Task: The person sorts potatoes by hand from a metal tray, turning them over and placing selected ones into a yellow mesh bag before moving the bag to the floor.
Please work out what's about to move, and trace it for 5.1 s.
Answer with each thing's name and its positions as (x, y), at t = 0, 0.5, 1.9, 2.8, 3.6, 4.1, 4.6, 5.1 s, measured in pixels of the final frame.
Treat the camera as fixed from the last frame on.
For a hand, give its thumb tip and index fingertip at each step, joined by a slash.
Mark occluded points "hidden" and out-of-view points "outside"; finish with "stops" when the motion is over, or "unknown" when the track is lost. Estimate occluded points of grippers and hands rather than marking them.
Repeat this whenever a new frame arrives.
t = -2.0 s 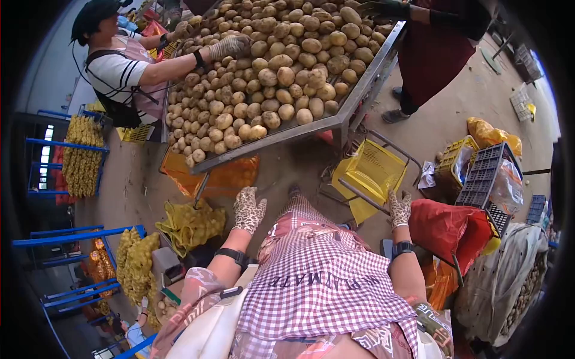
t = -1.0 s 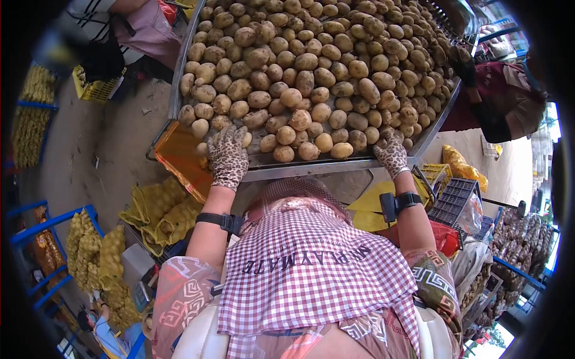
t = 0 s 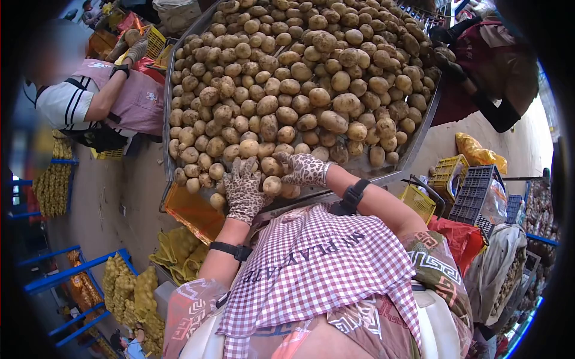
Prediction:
round brown potato: hidden hidden (349, 147) (413, 211) hidden hidden hidden hidden
oval tan potato: hidden hidden hidden hidden (333, 137) (331, 143) (343, 148) (346, 143)
left hand: (269, 195)/(259, 172) (248, 119)/(243, 106) (322, 146)/(320, 162) (252, 141)/(243, 135) (318, 134)/(319, 123) (325, 148)/(320, 129) (334, 134)/(337, 144) (344, 155)/(339, 134)
right hand: (282, 182)/(277, 156) (358, 127)/(355, 123) (353, 158)/(342, 137) (416, 208)/(418, 207) (334, 139)/(331, 120) (333, 157)/(335, 128) (341, 160)/(343, 134) (353, 155)/(346, 130)

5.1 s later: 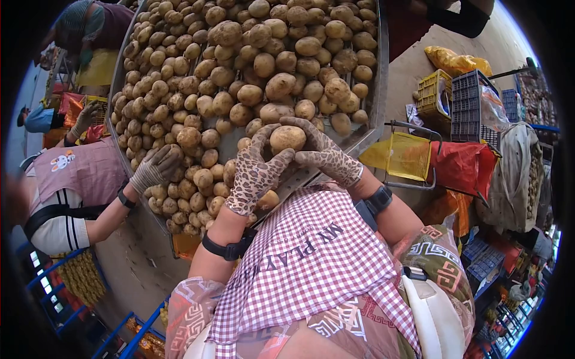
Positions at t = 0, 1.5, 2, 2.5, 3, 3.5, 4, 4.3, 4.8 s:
oval tan potato: (287, 139) (286, 187) (314, 184) (313, 173) (319, 176) (299, 186) (339, 190) (415, 167) hidden
small pale potato: hidden hidden hidden hidden (247, 184) (243, 173) (333, 165) hidden hidden
left hand: (292, 152)/(279, 129) (276, 182)/(278, 174) (266, 215)/(267, 202) (250, 146)/(240, 133) (229, 184)/(223, 176) (245, 176)/(246, 163) (284, 178)/(287, 158) (253, 205)/(252, 192) (248, 157)/(239, 140)
right hand: (296, 154)/(281, 124) (290, 176)/(272, 190) (319, 158)/(300, 169) (311, 150)/(302, 158) (315, 154)/(302, 153) (288, 168)/(275, 162) (339, 168)/(327, 152) (422, 159)/(417, 158) (337, 140)/(331, 139)

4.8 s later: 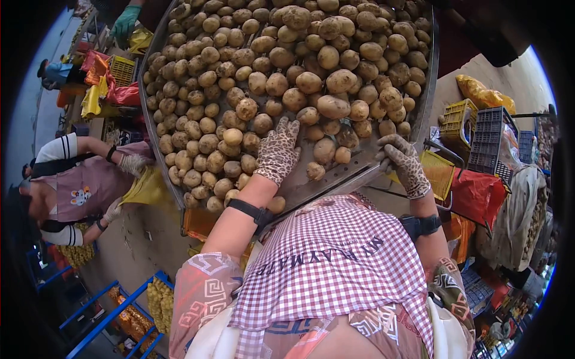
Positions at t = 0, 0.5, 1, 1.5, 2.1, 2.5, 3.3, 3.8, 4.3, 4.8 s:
small brown potato: (324, 150) (334, 161) (322, 172) (333, 168) (344, 177) (429, 191) hidden hidden hidden hidden
small round tan potato: hidden hidden (300, 149) (321, 146) (401, 167) (428, 175) hidden hidden hidden hidden
round yellowish potato: hidden hidden hidden (306, 123) (325, 154) (437, 173) hidden hidden hidden hidden
large oblong muddy potato: (333, 106) (333, 106) (333, 106) (333, 106) (333, 106) (333, 106) (322, 107) (352, 130) (369, 142) (448, 172)
smooth pale potato: hidden hidden hidden hidden hidden hidden hidden (309, 100) (342, 141) (435, 176)
left hand: (295, 144)/(289, 125) (276, 127)/(273, 110) (292, 138)/(294, 128) (292, 124)/(297, 97) (320, 136)/(321, 146) (316, 168)/(315, 145) (299, 101)/(306, 75) (306, 113)/(303, 88) (321, 123)/(324, 122) (345, 95)/(346, 71)
right hand: (388, 146)/(381, 144) (331, 135)/(324, 148) (313, 149)/(302, 133) (336, 147)/(319, 133) (337, 157)/(329, 139) (442, 174)/(438, 166) (329, 115)/(328, 98) (369, 123)/(342, 121) (394, 135)/(362, 127) (455, 173)/(448, 174)

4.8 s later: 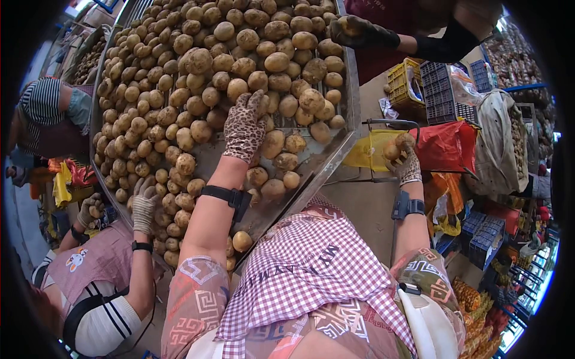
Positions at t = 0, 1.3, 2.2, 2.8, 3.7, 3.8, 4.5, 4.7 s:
large oval tan potato: hidden (270, 160) (211, 148) (339, 163) hidden hidden hidden hidden
pair of tan potatoes: hidden hidden (278, 154) (327, 178) hidden hidden hidden hidden
large mottled yellow potato: hidden hidden hidden hidden (200, 197) (200, 197) (195, 234) (180, 248)
small tan potato: hidden hidden hidden hidden hidden hidden (248, 204) (243, 217)
left hand: (262, 118)/(256, 94) (273, 161)/(264, 145) (191, 149)/(217, 141) (281, 169)/(276, 149) (208, 207)/(202, 201) (199, 211)/(195, 205) (199, 226)/(201, 213) (174, 235)/(197, 219)
right hand: (410, 140)/(404, 143) (270, 176)/(268, 144) (277, 154)/(268, 135) (358, 157)/(326, 150) (286, 143)/(273, 126) (276, 138)/(259, 123) (231, 195)/(229, 193) (221, 218)/(224, 217)

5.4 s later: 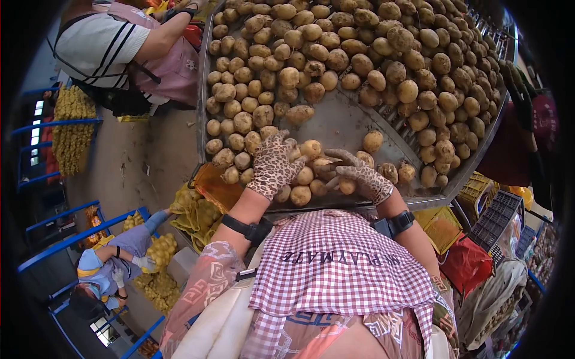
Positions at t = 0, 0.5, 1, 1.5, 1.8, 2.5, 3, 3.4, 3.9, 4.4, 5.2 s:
small tan potato: (347, 185) (352, 184) (351, 179) (357, 185) (373, 176) (379, 192) (392, 191) hidden hidden hidden hidden
pair of yellowish potatoes: hidden hidden hidden hidden hidden hidden hidden hidden hidden (423, 154) (452, 226)
left hand: (302, 160)/(296, 139) (232, 140)/(230, 132) (262, 146)/(254, 134) (252, 162)/(243, 149) (283, 120)/(275, 103) (263, 136)/(257, 134) (347, 178)/(350, 151) (283, 144)/(272, 137) (398, 98)/(408, 75) (324, 132)/(327, 124) (420, 138)/(440, 122)
right hand: (339, 169)/(327, 153) (350, 166)/(333, 160) (343, 169)/(334, 159) (353, 164)/(337, 161) (377, 155)/(356, 151) (382, 173)/(366, 163) (397, 178)/(408, 154) (339, 179)/(333, 149) (417, 138)/(431, 118) (434, 151)/(419, 136) (463, 222)/(464, 222)

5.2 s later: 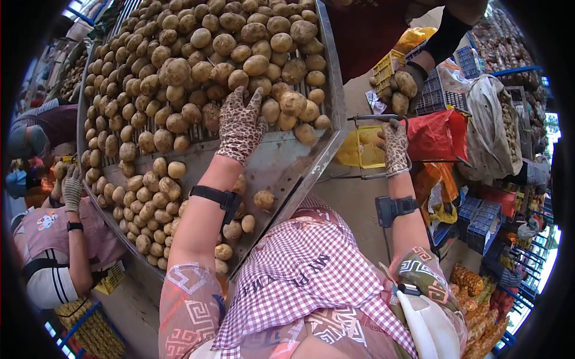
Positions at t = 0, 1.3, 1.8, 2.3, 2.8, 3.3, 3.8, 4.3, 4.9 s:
round golden potato: hidden (261, 178) (227, 185) (257, 173) (253, 176) hidden hidden hidden hidden
round tan potato: hidden (307, 135) (274, 200) (381, 161) hidden hidden hidden hidden hidden
round muddy potato: hidden (255, 119) (255, 119) (255, 119) (255, 119) (255, 119) (255, 119) (255, 119) (254, 155)
small oval potato: hidden hidden (293, 160) (293, 160) (293, 160) (294, 160) (261, 181) (254, 203) (280, 175)
left hand: (260, 121)/(259, 92) (251, 208)/(242, 186) (208, 192)/(223, 169) (245, 174)/(238, 160) (238, 167)/(262, 158) (260, 231)/(256, 225) (241, 223)/(231, 204) (239, 229)/(235, 212) (246, 178)/(234, 159)
right hand: (382, 126)/(385, 122) (296, 121)/(295, 100) (264, 189)/(253, 189) (381, 140)/(371, 139) (296, 168)/(285, 169) (305, 156)/(297, 128) (276, 178)/(272, 151) (251, 207)/(239, 188) (258, 156)/(255, 149)

